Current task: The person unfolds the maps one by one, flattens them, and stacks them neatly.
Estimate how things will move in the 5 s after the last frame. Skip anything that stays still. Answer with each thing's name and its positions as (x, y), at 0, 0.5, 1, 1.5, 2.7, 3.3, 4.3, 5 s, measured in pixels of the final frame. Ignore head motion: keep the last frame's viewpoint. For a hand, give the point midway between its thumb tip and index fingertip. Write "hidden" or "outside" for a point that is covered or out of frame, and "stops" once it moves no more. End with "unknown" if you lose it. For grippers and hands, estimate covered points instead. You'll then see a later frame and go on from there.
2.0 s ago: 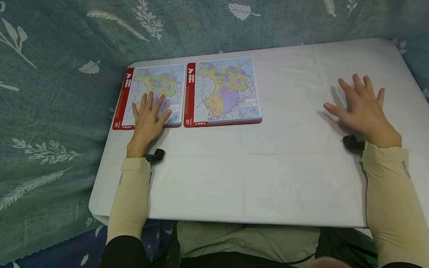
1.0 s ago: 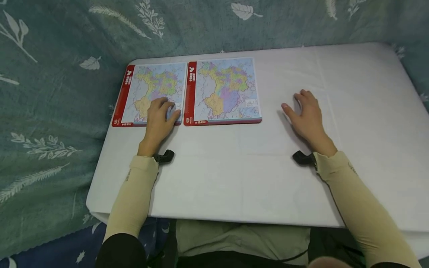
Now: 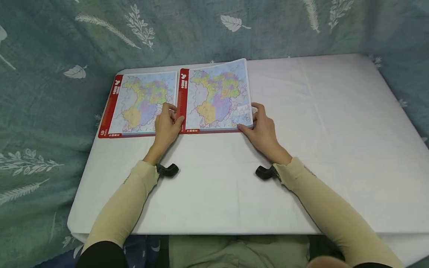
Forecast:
red-edged folding map of China: (215, 98) (228, 90) (240, 89) (263, 89) (284, 92) (284, 95) stops
left hand: (186, 113) (186, 113) (186, 113) (185, 113) (185, 112) (185, 115) (111, 116) (114, 115)
right hand: (249, 115) (271, 105) (298, 104) (329, 104) (381, 106) (383, 100) (202, 116) (175, 128)

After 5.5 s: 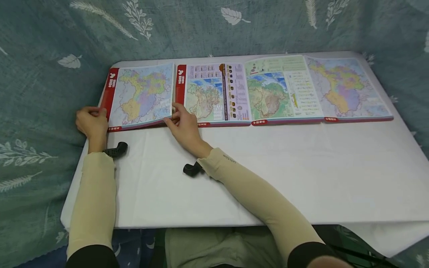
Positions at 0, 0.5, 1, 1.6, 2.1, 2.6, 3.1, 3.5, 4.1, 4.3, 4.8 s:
red-edged folding map of China: (137, 97) (138, 92) (141, 88) (146, 85) (154, 82) (164, 81) (173, 80) (178, 78) (186, 72) (189, 72) (194, 73)
right hand: (174, 112) (176, 110) (178, 114) (187, 115) (199, 115) (210, 115) (222, 113) (233, 112) (248, 110) (252, 109) (264, 107)

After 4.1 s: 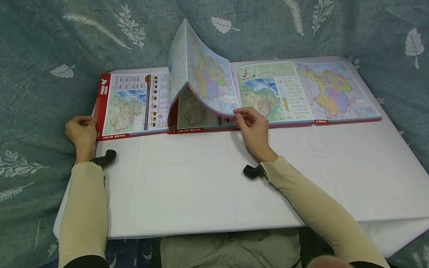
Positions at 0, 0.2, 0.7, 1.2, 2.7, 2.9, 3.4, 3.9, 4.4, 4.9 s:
red-edged folding map of China: (178, 78) (181, 78) (187, 79) (191, 82) (195, 91) stops
right hand: (240, 114) (244, 113) (256, 110) (266, 108) (286, 108) (292, 106) (303, 102) stops

